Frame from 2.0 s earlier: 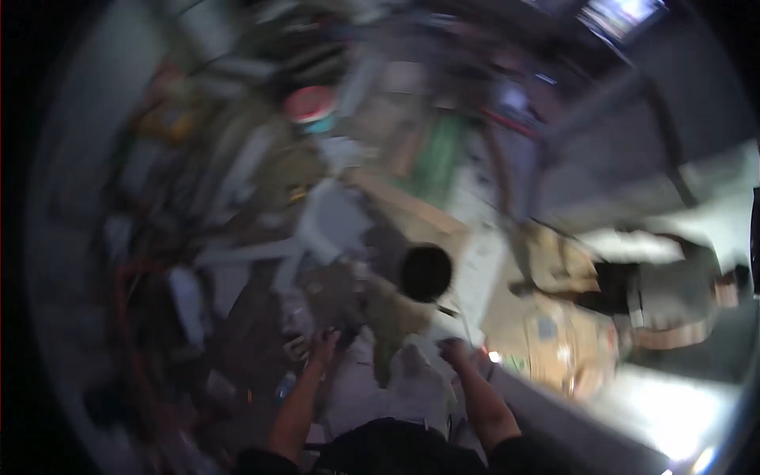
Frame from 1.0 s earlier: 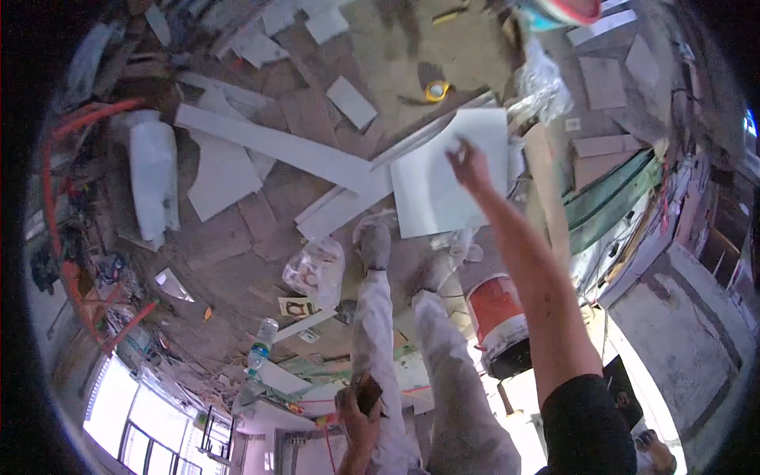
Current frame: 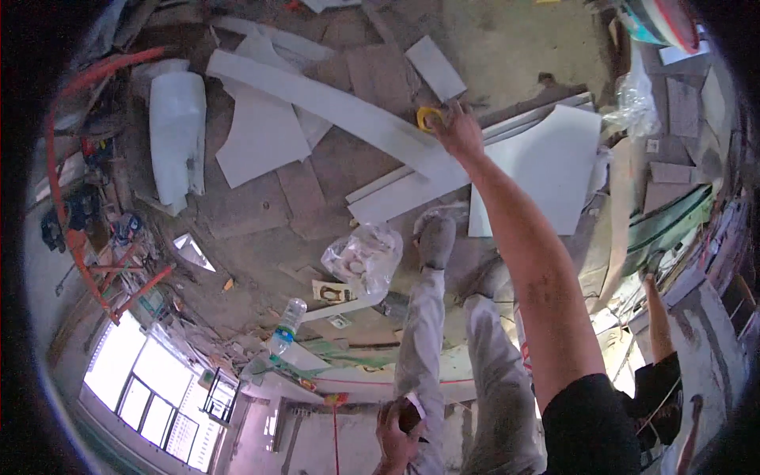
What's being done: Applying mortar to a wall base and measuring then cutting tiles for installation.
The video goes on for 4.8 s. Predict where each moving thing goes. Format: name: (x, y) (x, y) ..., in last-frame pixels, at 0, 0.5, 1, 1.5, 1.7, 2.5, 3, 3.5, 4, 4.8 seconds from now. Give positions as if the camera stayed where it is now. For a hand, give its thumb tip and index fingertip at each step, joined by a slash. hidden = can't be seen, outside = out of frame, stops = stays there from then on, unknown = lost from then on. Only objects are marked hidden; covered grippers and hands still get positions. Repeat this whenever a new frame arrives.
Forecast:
yellow tape measure: (429, 119) (476, 228) outside (480, 474) (469, 473) (443, 466) (504, 466) (522, 445) (551, 453) (519, 358)
small rectangular tile strip: (411, 412) (407, 406) (526, 470) outside outside (568, 459) (595, 445) (594, 468) (560, 443) (531, 379)
left hand: (421, 421)/(404, 402) (421, 406)/(405, 394) outside/(523, 460) outside outside (561, 466)/(562, 459) (592, 452)/(595, 444) (593, 474)/(593, 470) (556, 448)/(559, 442) (528, 383)/(524, 379)
right hand: (426, 124)/(448, 107) (476, 216)/(482, 215) outside outside outside (454, 469)/(447, 467) (512, 473)/(509, 470) (524, 457)/(523, 454) (539, 464)/(540, 462) (518, 379)/(517, 375)

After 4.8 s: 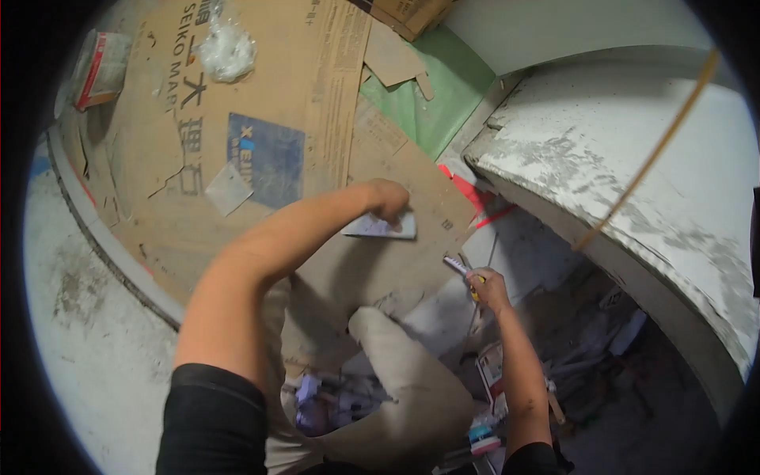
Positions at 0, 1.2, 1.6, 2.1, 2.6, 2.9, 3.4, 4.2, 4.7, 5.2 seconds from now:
yellow tape measure: (476, 289) (468, 260) (467, 255) (467, 253) (466, 255) (467, 252) (467, 252) (467, 252) (467, 253) (405, 232)
small rectangular tile strip: (382, 226) (384, 227) (390, 232) (443, 134) (464, 164) (472, 165) (466, 145) (459, 142) (459, 145) (435, 204)
left hand: (395, 226)/(400, 212) (398, 165)/(411, 160) (370, 229)/(382, 214) (436, 140)/(439, 137) (455, 168)/(467, 168) (450, 156)/(460, 155) (455, 144)/(453, 136) (446, 140)/(435, 129) (446, 146)/(441, 136) (412, 217)/(412, 214)
right hand: (471, 272)/(472, 273) (471, 243)/(470, 245) (475, 240)/(473, 242) (474, 239)/(474, 240) (475, 241)/(474, 240) (477, 239)/(477, 238) (477, 238)/(476, 238) (476, 239)/(475, 238) (479, 239)/(477, 237) (407, 223)/(411, 219)

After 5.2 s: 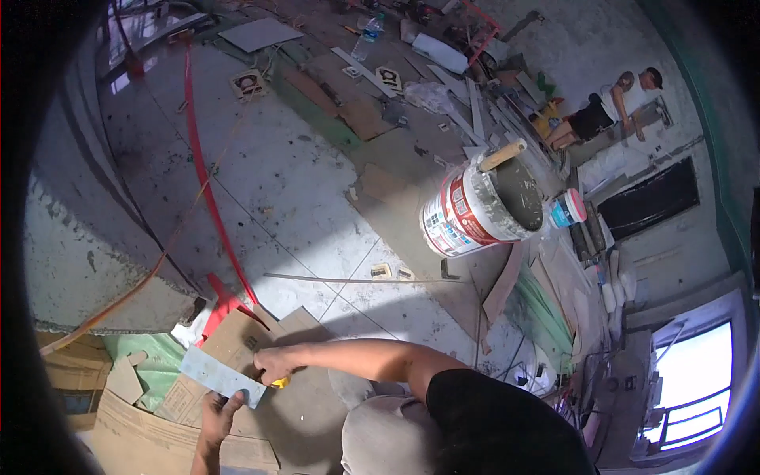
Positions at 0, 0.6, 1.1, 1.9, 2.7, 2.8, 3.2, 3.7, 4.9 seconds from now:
yellow tape measure: (279, 381) (307, 317) (307, 315) (310, 314) (293, 283) (288, 281) (282, 277) (271, 274) (267, 264)
small rectangular tile strip: (222, 376) (205, 374) (185, 346) (181, 341) (174, 329) (175, 328) (174, 330) (174, 330) hidden
left hand: (241, 396)/(242, 392) (219, 390)/(215, 389) (191, 351)/(187, 345) (180, 349)/(178, 351) (180, 344)/(178, 345) (181, 344)/(178, 345) (179, 343)/(175, 347) (179, 344)/(175, 343) (175, 348)/(172, 345)
right hand: (266, 382)/(267, 373) (289, 327)/(298, 322) (288, 316)/(294, 312) (290, 312)/(292, 309) (271, 284)/(276, 278) (267, 281)/(271, 273) (260, 278)/(269, 270) (250, 278)/(257, 270) (240, 274)/(251, 268)

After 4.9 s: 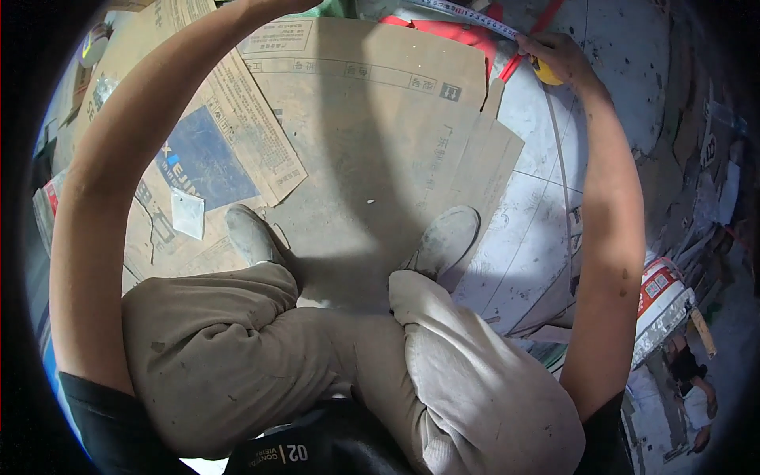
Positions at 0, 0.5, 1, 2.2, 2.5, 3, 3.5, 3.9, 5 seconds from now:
yellow tape measure: (547, 71) (545, 69) (545, 69) (545, 70) (546, 71) (545, 70) (544, 71) (508, 152) (418, 146)
small rectangular tile strip: hidden hidden hidden outside outside outside outside (315, 48) (294, 96)
left hand: outside outside outside outside outside outside outside (295, 83)/(298, 76) outside
right hand: (519, 39)/(525, 49) (516, 39)/(524, 48) (518, 39)/(522, 48) (522, 38)/(532, 57) (521, 39)/(528, 55) (520, 39)/(526, 55) (521, 42)/(527, 55) (486, 142)/(488, 117) (431, 433)/(435, 418)

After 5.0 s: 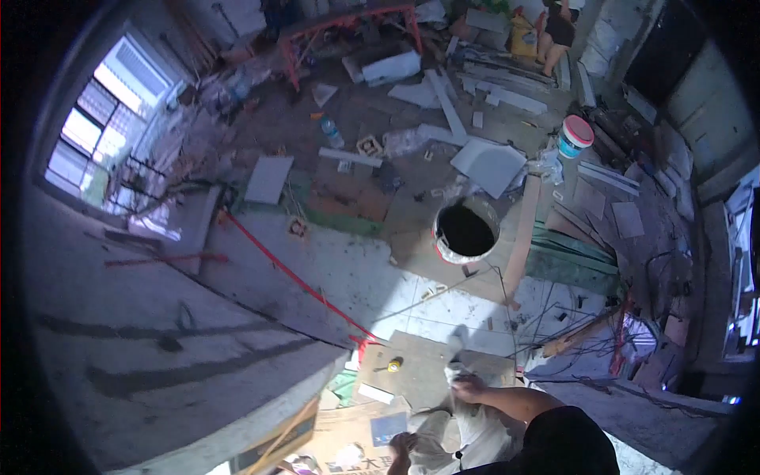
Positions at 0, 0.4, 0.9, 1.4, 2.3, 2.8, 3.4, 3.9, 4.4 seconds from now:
yellow tape measure: (394, 365) (394, 365) (394, 365) (394, 365) (394, 365) (394, 365) (394, 365) (395, 362) (409, 390)
left hand: (401, 432)/(409, 432) (375, 361)/(378, 362) (353, 297)/(349, 300) (325, 178)/(327, 187) (371, 324)/(366, 323) (421, 447)/(422, 443) (404, 386)/(408, 381) (404, 401)/(404, 395) (409, 395)/(410, 392)
right hand: (452, 388)/(451, 384) (524, 327)/(520, 333) (495, 296)/(500, 298) (459, 180)/(460, 181) (350, 248)/(354, 247) (355, 432)/(359, 427) (389, 378)/(388, 370) (401, 367)/(391, 359) (413, 396)/(408, 392)

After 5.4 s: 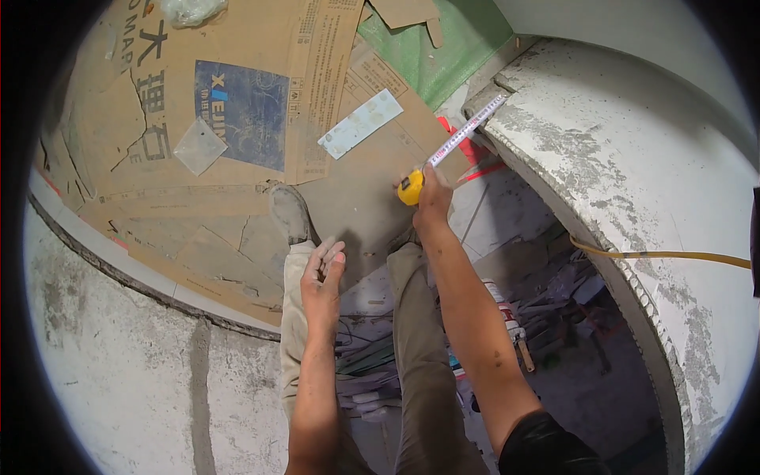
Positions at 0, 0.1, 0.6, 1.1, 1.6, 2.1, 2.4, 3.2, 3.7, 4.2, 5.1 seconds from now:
yellow tape measure: (411, 188) (411, 182) (420, 181) (421, 180) (399, 194) (342, 211) (342, 211) hidden hidden hidden hidden
left hand: (340, 255)/(331, 240) (340, 254)/(334, 241) (335, 250)/(334, 240) (337, 250)/(336, 239) (338, 250)/(338, 240) (328, 261)/(329, 243) (364, 369)/(352, 354) outside (573, 405)/(564, 394) (522, 413)/(520, 406) (523, 398)/(523, 393)
right hand: (428, 165)/(417, 172) (430, 158)/(418, 163) (440, 158)/(429, 163) (440, 159)/(428, 162) (406, 166)/(403, 169) (380, 250)/(386, 243) (487, 374)/(485, 366) (427, 420)/(426, 418) (399, 447)/(393, 446) (380, 433)/(382, 428) (438, 427)/(436, 428)

